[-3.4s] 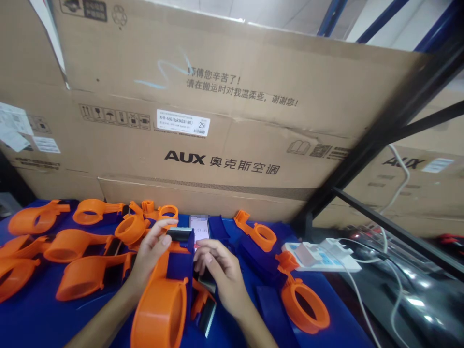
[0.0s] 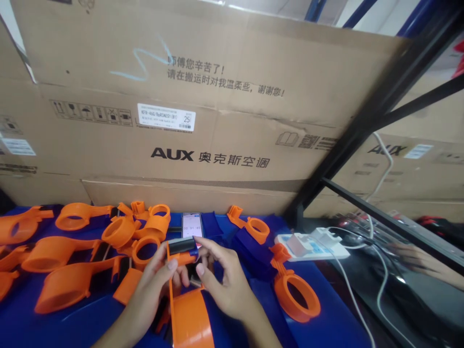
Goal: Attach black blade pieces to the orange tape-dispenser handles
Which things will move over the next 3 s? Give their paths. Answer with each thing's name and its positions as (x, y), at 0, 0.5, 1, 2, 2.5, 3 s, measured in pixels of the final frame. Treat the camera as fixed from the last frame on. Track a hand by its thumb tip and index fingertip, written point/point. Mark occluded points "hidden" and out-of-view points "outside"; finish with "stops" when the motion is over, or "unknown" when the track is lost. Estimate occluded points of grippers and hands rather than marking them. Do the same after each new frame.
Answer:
orange tape dispenser: (187, 304) (175, 311) (174, 312) (181, 313) (170, 316) (161, 324)
black roller piece: (182, 246) (179, 257) (180, 261) (174, 254) (172, 254) (181, 265)
left hand: (178, 255)/(184, 250) (183, 262)/(180, 280) (184, 264)/(182, 276) (182, 255)/(178, 272) (181, 254)/(174, 284) (183, 259)/(183, 276)
right hand: (199, 260)/(195, 237) (194, 270)/(192, 246) (195, 273)/(190, 246) (197, 268)/(187, 239) (195, 272)/(188, 242) (205, 268)/(194, 255)

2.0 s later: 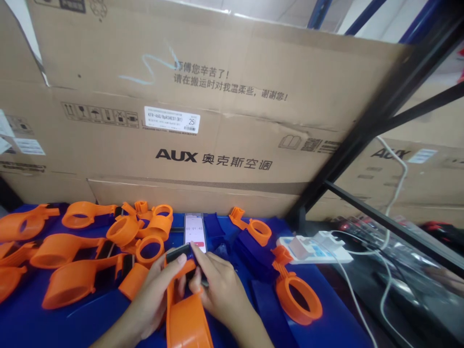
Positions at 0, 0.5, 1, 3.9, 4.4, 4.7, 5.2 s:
orange tape dispenser: (185, 311) (174, 313) (165, 321) (165, 317) (170, 317) (182, 327) (156, 314)
black roller piece: (178, 253) (177, 254) (187, 264) (193, 280) (193, 275) stops
serrated metal blade: hidden hidden (183, 257) (174, 244) (182, 249) (196, 263) (187, 287)
left hand: (186, 254)/(182, 271) (185, 253)/(178, 283) (186, 258)/(186, 275) (174, 247)/(175, 264) (181, 252)/(181, 259) (196, 271)/(194, 276) (161, 243)/(163, 251)
right hand: (200, 267)/(190, 239) (198, 271)/(191, 241) (208, 267)/(197, 254) (196, 285)/(195, 285) (206, 263)/(200, 261) (198, 263)/(196, 267) (205, 276)/(202, 279)

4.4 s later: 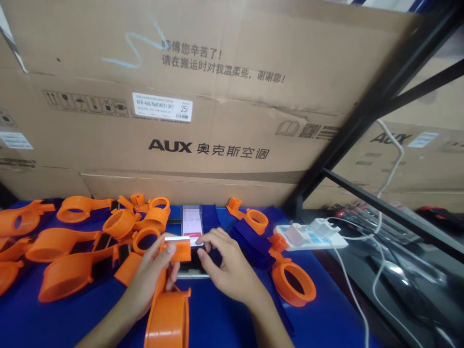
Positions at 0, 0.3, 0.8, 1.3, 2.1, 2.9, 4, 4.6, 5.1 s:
orange tape dispenser: (167, 304) (179, 312) (152, 301) (179, 299) (224, 234) (141, 315) stops
orange tape dispenser: (129, 270) (129, 270) (129, 270) (129, 270) (129, 270) (102, 290) (185, 280) (180, 287) (164, 273)
blue plastic guard flap: hidden hidden hidden hidden (151, 294) (147, 281) (187, 250) (188, 253) (202, 265)
black roller piece: hidden hidden hidden hidden (169, 308) (167, 235) (188, 223) (187, 224) (172, 214)
serrated metal blade: (178, 239) (191, 252) (184, 275) (187, 280) stops
serrated metal blade: hidden hidden hidden hidden (175, 311) (173, 233) (188, 218) (187, 219) hidden
left hand: (176, 242)/(177, 249) (192, 260)/(190, 264) (155, 234)/(158, 241) (168, 242)/(176, 239) (134, 303)/(147, 262) (106, 280)/(91, 265) (188, 233)/(190, 220) (181, 231)/(189, 218) (167, 220)/(172, 223)
right hand: (202, 252)/(196, 250) (193, 252)/(191, 255) (201, 264)/(198, 267) (199, 258)/(190, 247) (236, 235)/(229, 210) (173, 294)/(172, 242) (198, 239)/(189, 236) (201, 240)/(190, 238) (207, 235)/(198, 226)

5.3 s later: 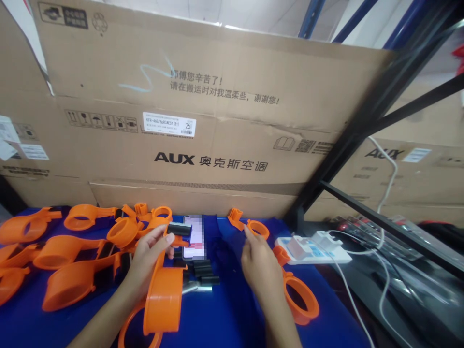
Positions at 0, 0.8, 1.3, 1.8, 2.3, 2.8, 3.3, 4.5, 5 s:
orange tape dispenser: (163, 288) (177, 293) (184, 305) (186, 304) (187, 304) (185, 304) (178, 312) (179, 315) (158, 290)
blue plastic guard flap: (238, 253) (251, 251) stops
black roller piece: (179, 230) (186, 233) (187, 248) (184, 246) (184, 246) (183, 246) (187, 252) (203, 260) (199, 276)
serrated metal blade: hidden hidden (187, 242) hidden hidden hidden hidden (185, 248) (168, 225)
left hand: (174, 233)/(175, 232) (182, 239)/(185, 234) (192, 249)/(192, 256) (190, 247)/(191, 247) (192, 247)/(190, 256) (191, 246)/(188, 258) (189, 249)/(188, 260) (193, 250)/(195, 253) (167, 226)/(166, 247)
right hand: (248, 241)/(244, 225) (208, 251)/(208, 229) (201, 263)/(196, 237) (199, 261)/(195, 236) (202, 262)/(194, 236) (200, 264)/(193, 238) (202, 265)/(195, 247) (202, 263)/(194, 248) (197, 283)/(195, 274)

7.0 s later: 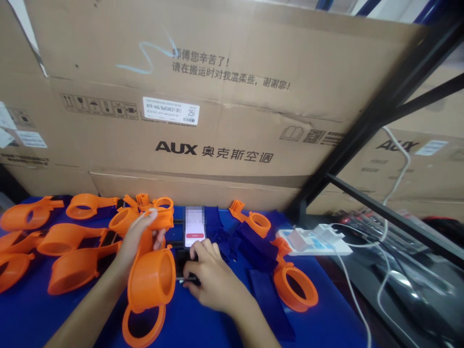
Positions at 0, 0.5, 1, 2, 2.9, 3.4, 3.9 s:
orange tape dispenser: (144, 319) (144, 319) (144, 319) (144, 319) (144, 319) (159, 301) (157, 283)
orange tape dispenser: hidden (151, 269) (153, 272) (157, 276) (220, 233) (189, 260) (148, 294)
serrated metal blade: (186, 279) (182, 282) (182, 280) (183, 281) (204, 280) stops
right hand: (187, 284)/(188, 278) (182, 282)/(184, 285) (186, 283)/(188, 280) (188, 278)/(188, 279) (221, 236)/(228, 209) (146, 347)/(149, 277) (171, 279)/(157, 273)

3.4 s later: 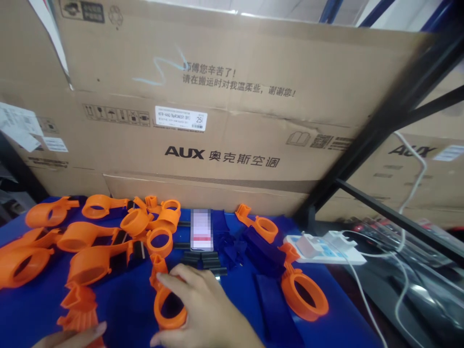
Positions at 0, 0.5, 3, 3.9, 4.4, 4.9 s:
orange tape dispenser: (168, 298) (168, 278) hidden (121, 273) stops
orange tape dispenser: (196, 261) (157, 291) (82, 278) stops
orange tape dispenser: (96, 264) (96, 264) (143, 271) (197, 280) (188, 284) hidden
blue plastic guard flap: (118, 262) (118, 262) (173, 255) (195, 254) (192, 256) (204, 265)
right hand: (155, 343)/(158, 276) (180, 278)/(166, 271) (200, 222)/(181, 222) (201, 241)/(199, 239) (201, 245)/(200, 262) (210, 237)/(206, 247)

